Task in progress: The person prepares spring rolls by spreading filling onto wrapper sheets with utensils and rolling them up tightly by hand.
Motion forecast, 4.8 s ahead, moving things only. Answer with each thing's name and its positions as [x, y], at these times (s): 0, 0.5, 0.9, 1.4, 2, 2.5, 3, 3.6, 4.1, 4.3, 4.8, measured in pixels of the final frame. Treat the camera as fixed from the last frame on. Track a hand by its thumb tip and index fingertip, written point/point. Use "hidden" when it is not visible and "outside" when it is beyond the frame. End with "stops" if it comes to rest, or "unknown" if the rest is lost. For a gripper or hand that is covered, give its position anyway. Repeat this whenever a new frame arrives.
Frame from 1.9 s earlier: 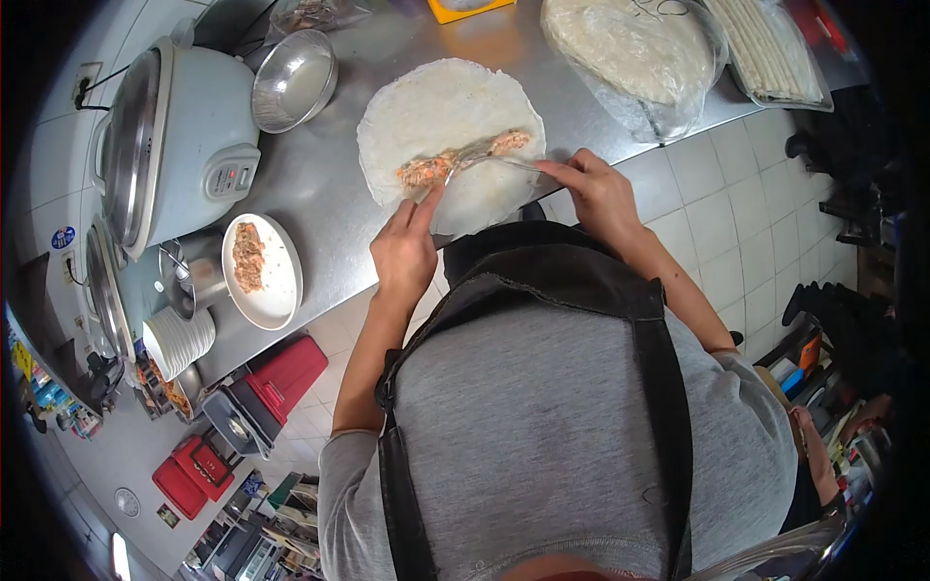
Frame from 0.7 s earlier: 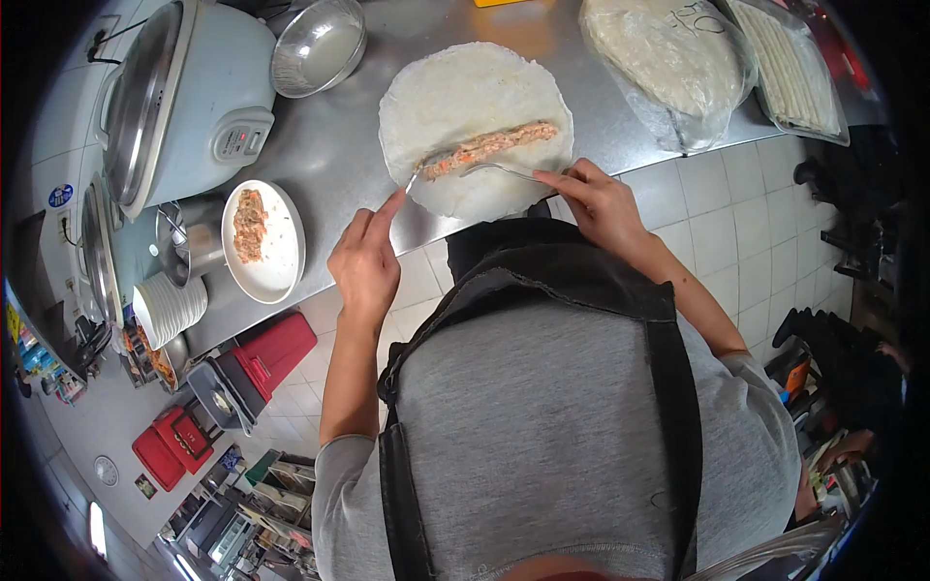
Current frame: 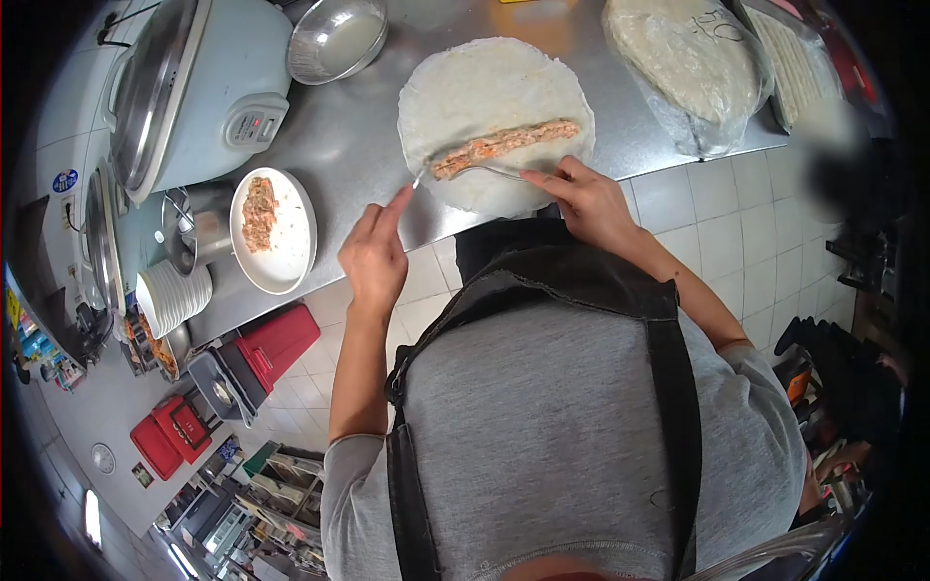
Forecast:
metal spoon: [421, 173] [407, 174] [434, 163] [509, 148] [502, 132] [471, 127] [445, 171] [327, 196] [285, 262] stops
metal fork: [503, 168] [499, 176] [508, 166] [597, 149] [598, 155] [568, 165] [549, 160] [443, 196] [289, 258] [299, 268] [299, 268]
left hand: [386, 229]/[407, 190] [384, 233]/[397, 194] [405, 215]/[427, 177] [466, 196]/[496, 157] [466, 182]/[494, 144] [441, 187]/[464, 141] [408, 216]/[431, 177] [318, 256]/[317, 233] [287, 306]/[278, 296] [266, 309]/[259, 299] [327, 46]/[347, 29]
right hand: [561, 192]/[528, 174] [557, 197]/[522, 178] [566, 190]/[531, 171] [644, 175]/[620, 155] [643, 179]/[623, 160] [616, 187]/[592, 168] [599, 184]/[571, 166] [505, 212]/[471, 195] [320, 278]/[310, 249] [395, 233]/[383, 214] [589, 146]/[597, 140]

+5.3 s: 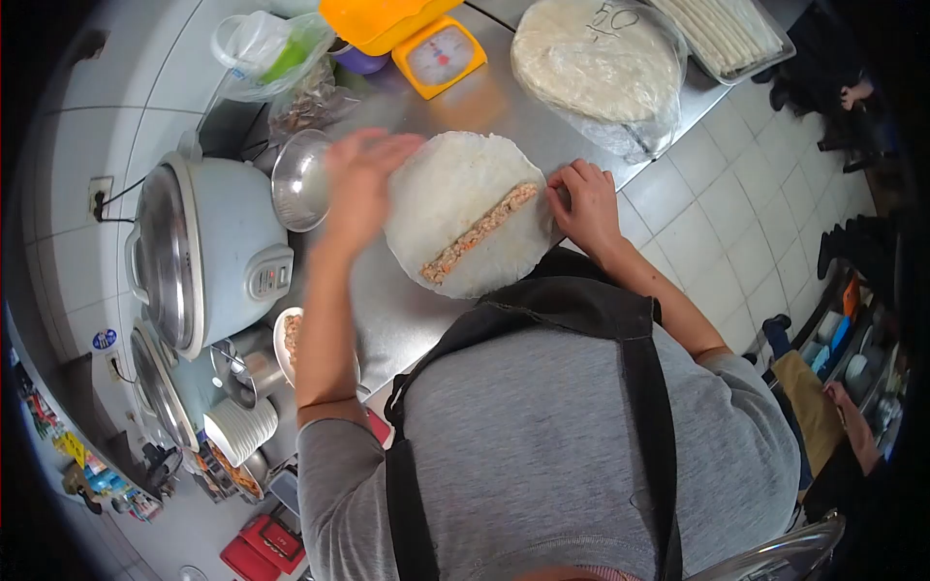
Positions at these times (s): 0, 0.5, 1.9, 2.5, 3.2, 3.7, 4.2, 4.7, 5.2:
left hand: [380, 172]/[418, 142] [463, 171]/[512, 153] [469, 174]/[508, 150] [446, 164]/[478, 135] [324, 198]/[321, 200] [423, 294]/[415, 258] [407, 291]/[402, 269] [396, 245]/[386, 246] [400, 244]/[399, 236]
right hand: [551, 191]/[555, 187] [552, 189]/[558, 187] [516, 202]/[511, 183] [517, 199]/[511, 179] [515, 197]/[507, 173] [516, 195]/[506, 175] [518, 198]/[507, 179] [465, 326]/[447, 327] [450, 312]/[422, 303]

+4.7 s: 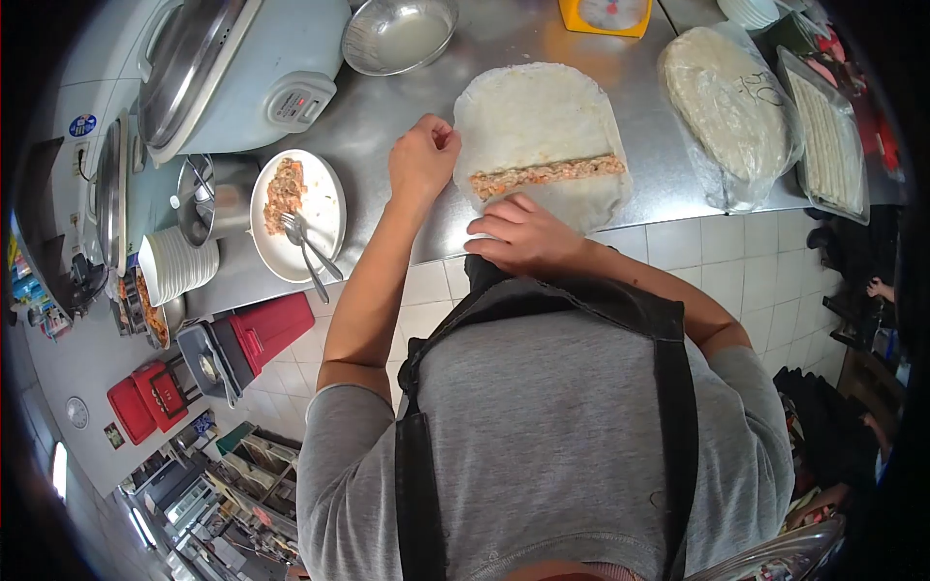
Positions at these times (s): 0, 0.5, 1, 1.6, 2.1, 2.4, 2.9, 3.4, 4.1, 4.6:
left hand: [458, 139]/[445, 135] [464, 140]/[467, 132] [461, 143]/[468, 137] [411, 30]/[410, 28] [483, 146]/[490, 105] [518, 147]/[517, 96] [456, 31]/[443, 24] [512, 86]/[500, 63] [578, 111]/[566, 65] [473, 143]/[479, 102]
right hand: [494, 257]/[475, 248] [479, 236]/[456, 211] [468, 225]/[457, 194] [460, 219]/[452, 183] [482, 211]/[476, 175] [576, 182]/[580, 153] [679, 174]/[679, 158] [671, 172]/[678, 154] [669, 172]/[676, 156] [627, 163]/[617, 131]

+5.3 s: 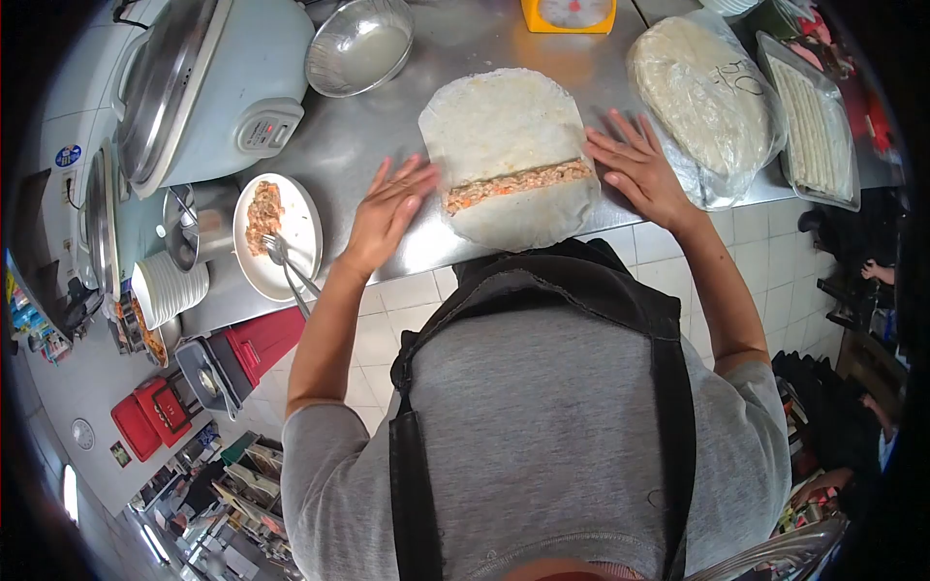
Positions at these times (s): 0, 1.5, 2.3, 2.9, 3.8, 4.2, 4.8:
round spring roll wrapper: [509, 160] [507, 143] [507, 137] stops
left hand: [420, 201]/[437, 178] [444, 200]/[442, 195] [435, 166]/[436, 156] [426, 179]/[421, 171] [428, 181]/[435, 169] [471, 193]/[463, 152] [480, 192]/[475, 140]
right hand: [606, 175]/[590, 142] [592, 168]/[592, 161] [585, 135]/[577, 133] [589, 140]/[577, 139] [575, 154]/[571, 138] [580, 170]/[561, 141] [581, 172]/[565, 136]

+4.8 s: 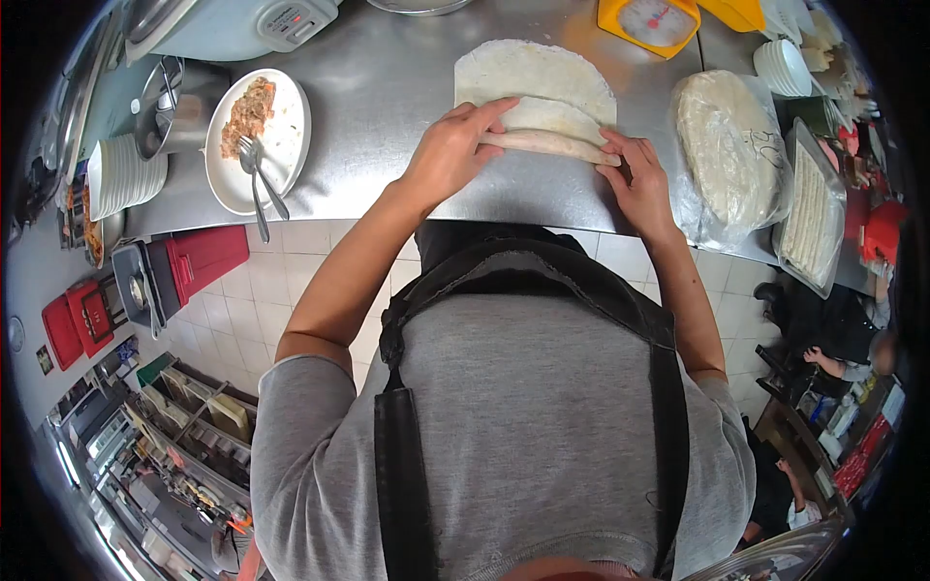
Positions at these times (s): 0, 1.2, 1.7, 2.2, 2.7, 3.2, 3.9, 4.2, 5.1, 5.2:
left hand: [496, 155]/[516, 102] [555, 163]/[586, 110] [567, 165]/[598, 112] [589, 170]/[615, 117] [502, 159]/[526, 93] [515, 158]/[541, 93] [484, 149]/[497, 75] [471, 118]/[478, 60] [528, 144]/[554, 83] [529, 146]/[557, 85]
right hand: [601, 171]/[600, 132] [586, 170]/[583, 120] [604, 175]/[608, 126] [599, 176]/[601, 129] [579, 171]/[572, 122] [529, 160]/[519, 120] [585, 163]/[586, 137] [598, 137]/[598, 127] [551, 145]/[545, 125] [553, 145]/[546, 123]

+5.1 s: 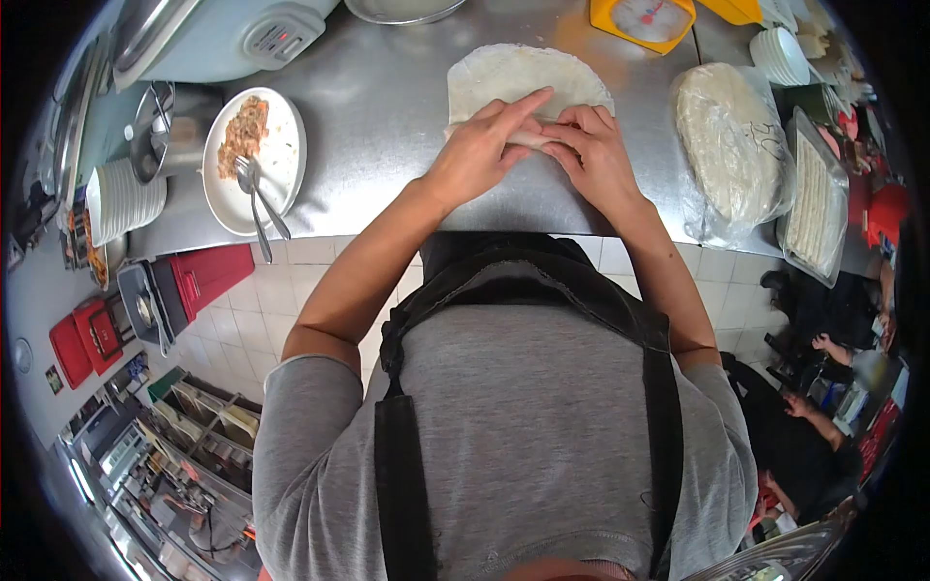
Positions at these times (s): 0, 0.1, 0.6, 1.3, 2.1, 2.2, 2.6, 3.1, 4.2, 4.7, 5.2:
round spring roll wrapper: [530, 102] [532, 100] [537, 97] [540, 88] [537, 74] [542, 74] [536, 77] [533, 71] [540, 46] [539, 78] [553, 124]
left hand: [526, 151]/[550, 89] [527, 154]/[552, 90] [528, 120]/[548, 57] [542, 122]/[566, 59] [540, 104]/[554, 37] [539, 101]/[550, 33] [531, 99]/[540, 30] [513, 74]/[513, 9] [528, 46]/outside [534, 89]/[535, 35] [475, 89]/[478, 28]
right hand: [550, 151]/[542, 131] [551, 151]/[544, 129] [562, 136]/[555, 115] [558, 122]/[557, 104] [553, 93]/[551, 78] [553, 101]/[550, 82] [554, 101]/[549, 83] [558, 74]/[561, 69] [542, 57]/[537, 36] [556, 96]/[548, 71] [507, 177]/[502, 114]

